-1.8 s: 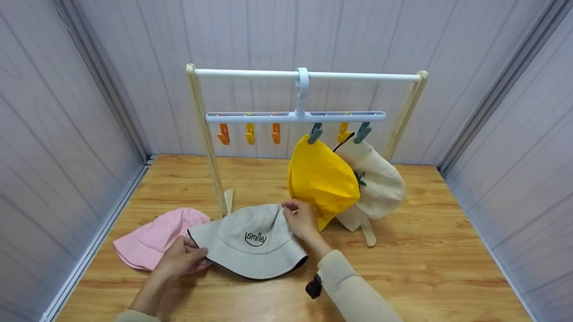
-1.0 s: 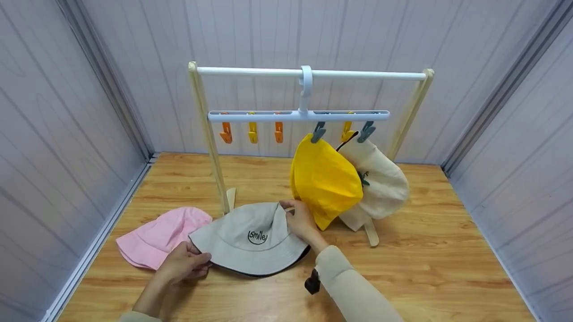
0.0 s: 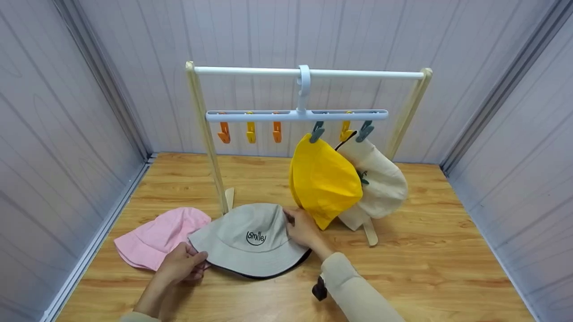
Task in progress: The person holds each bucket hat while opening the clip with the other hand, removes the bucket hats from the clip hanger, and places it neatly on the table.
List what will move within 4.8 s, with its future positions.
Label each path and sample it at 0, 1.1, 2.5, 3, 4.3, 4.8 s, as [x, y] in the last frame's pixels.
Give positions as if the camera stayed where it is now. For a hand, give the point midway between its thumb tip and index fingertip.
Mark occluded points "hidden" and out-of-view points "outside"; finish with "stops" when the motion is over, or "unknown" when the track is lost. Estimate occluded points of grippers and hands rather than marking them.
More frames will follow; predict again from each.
gray smile bucket hat: [251, 241] [270, 248] stops
left hand: [199, 254] [215, 223] [287, 155] [296, 148] [298, 153] [298, 155]
right hand: [282, 213] [313, 184] [335, 148] [335, 148] [326, 132] [321, 128]

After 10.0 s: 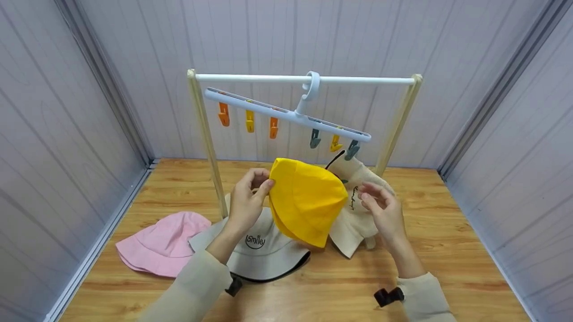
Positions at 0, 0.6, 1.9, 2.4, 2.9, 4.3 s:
yellow bucket hat: [307, 200] [310, 206] [318, 218] [325, 231] [330, 247] [338, 246]
left hand: [269, 177] [269, 185] [268, 199] [268, 208] [270, 225] [283, 244]
right hand: [360, 187] [348, 207] [357, 216] [360, 217] [359, 227] [361, 222]

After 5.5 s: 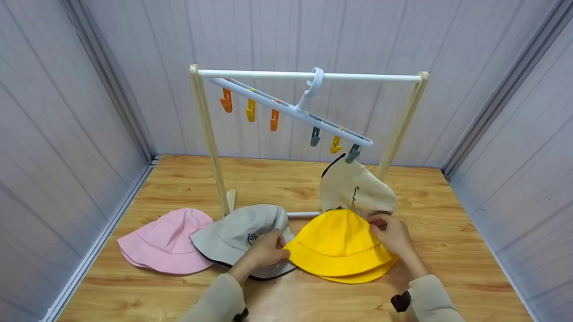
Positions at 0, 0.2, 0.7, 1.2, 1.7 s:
left hand: [284, 249] [283, 247] [279, 226] [286, 198] [305, 177]
right hand: [366, 221] [370, 220] [373, 208] [377, 180] [369, 157]

